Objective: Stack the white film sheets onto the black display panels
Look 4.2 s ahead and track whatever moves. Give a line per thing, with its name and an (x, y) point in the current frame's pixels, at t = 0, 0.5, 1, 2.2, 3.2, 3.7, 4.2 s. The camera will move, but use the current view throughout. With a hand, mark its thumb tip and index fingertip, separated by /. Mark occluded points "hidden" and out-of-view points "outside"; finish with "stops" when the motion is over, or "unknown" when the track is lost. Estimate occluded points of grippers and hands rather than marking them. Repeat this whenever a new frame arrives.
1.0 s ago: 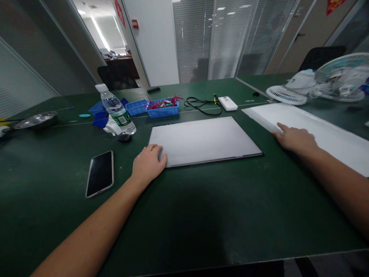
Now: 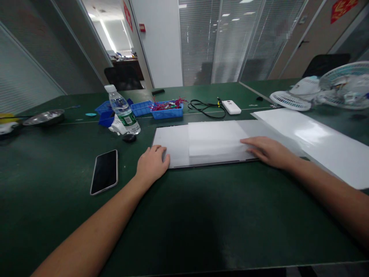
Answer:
translucent white film sheet: (239, 140) (232, 142) (217, 142) (207, 143) stops
glossy white film sheet: (320, 139) (320, 139) (320, 139) (320, 139) (320, 138) (318, 137) (303, 138)
right hand: (251, 150)/(241, 142) (258, 139)/(257, 137) (249, 145)/(243, 141) (252, 141)/(249, 136) (279, 135)/(290, 137) (283, 135)/(294, 132) (293, 129)/(302, 121)

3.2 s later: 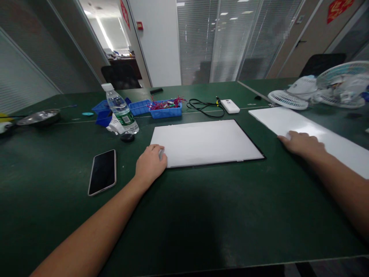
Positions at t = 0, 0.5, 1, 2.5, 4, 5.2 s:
glossy white film sheet: (317, 136) (315, 136) (301, 136) (232, 141) (207, 143) (205, 143)
right hand: (277, 134)/(288, 136) (281, 134)/(291, 131) (291, 128)/(299, 120) (246, 156)/(233, 146) (253, 140)/(249, 132) (277, 135)/(290, 131)

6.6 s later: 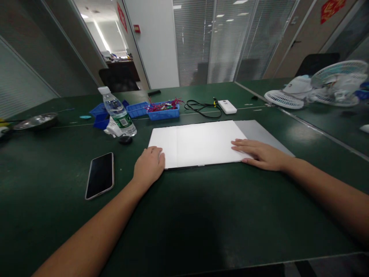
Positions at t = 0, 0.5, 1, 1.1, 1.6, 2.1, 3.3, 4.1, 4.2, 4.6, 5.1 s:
translucent white film sheet: (228, 142) (225, 142) (214, 143) (214, 143) (212, 144) (210, 143) (204, 143) stops
left hand: (162, 154)/(161, 151) (169, 155)/(161, 151) (168, 156)/(160, 149) (167, 157)/(160, 149) (166, 156)/(161, 149) (164, 157)/(161, 150) (165, 156)/(158, 149) (163, 157)/(154, 151) (164, 157)/(154, 150) (171, 157)/(158, 148) (172, 158)/(159, 146)
right hand: (244, 161)/(231, 149) (264, 131)/(269, 133) (258, 133)/(253, 133) (258, 133)/(253, 131) (257, 135)/(259, 131) (255, 136)/(256, 132) (251, 142)/(246, 129) (248, 148)/(243, 133) (248, 147)/(243, 133) (248, 146)/(242, 134) (249, 146)/(241, 136)

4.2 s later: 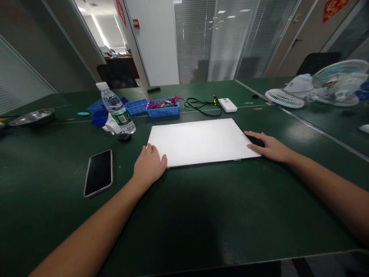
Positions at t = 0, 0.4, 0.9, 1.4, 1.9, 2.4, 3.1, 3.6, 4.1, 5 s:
left hand: (163, 155)/(153, 148) (170, 155)/(157, 145) (172, 156)/(159, 144) (174, 157)/(162, 145) (181, 163)/(169, 146) (181, 164)/(168, 146) (172, 156)/(162, 145) (172, 157)/(161, 145) (171, 156)/(158, 145) (183, 169)/(187, 154)
right hand: (248, 145)/(243, 132) (248, 145)/(242, 133) (249, 145)/(241, 134) (247, 152)/(238, 139) (247, 158)/(236, 141) (247, 157)/(237, 142) (249, 144)/(241, 134) (257, 128)/(246, 132) (268, 128)/(260, 122) (253, 140)/(253, 129)

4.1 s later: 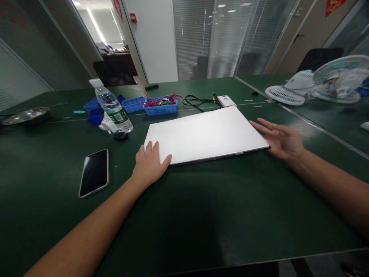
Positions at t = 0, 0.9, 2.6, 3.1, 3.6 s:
black display panel: hidden hidden (224, 220) (258, 204) (276, 166)
translucent white film sheet: (203, 135) (200, 139) (254, 185) (266, 168) (276, 144)
left hand: (168, 155)/(156, 144) (181, 168)/(184, 153) (205, 210)/(196, 214) (220, 167)/(214, 174) (256, 153)/(255, 155)
right hand: (267, 126)/(259, 120) (253, 139)/(253, 127) unknown

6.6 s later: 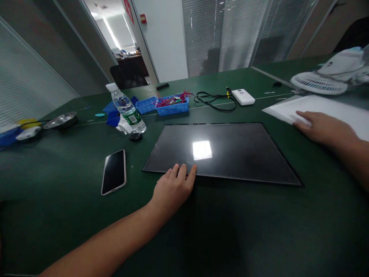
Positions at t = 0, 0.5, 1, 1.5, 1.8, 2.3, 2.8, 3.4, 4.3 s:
black display panel: (218, 151) (213, 146) (166, 139) stops
translucent white film sheet: (329, 117) (333, 120) (299, 92) (242, 139) (241, 139) (229, 140) (206, 142) (205, 143) (204, 146)
left hand: (184, 176)/(194, 168) (194, 179)/(190, 154) (191, 175)/(186, 150) (191, 175)/(186, 150) (190, 174)/(185, 147) (188, 171)/(190, 158) (169, 155)/(164, 152) (168, 153)/(161, 151) (168, 155)/(163, 147)
right hand: (292, 121)/(299, 113) (299, 124)/(305, 125) (295, 120)/(290, 110) (234, 168)/(225, 160) (249, 163)/(234, 153) (241, 166)/(228, 157) (252, 156)/(238, 141) (250, 157)/(237, 141) (253, 153)/(240, 142)

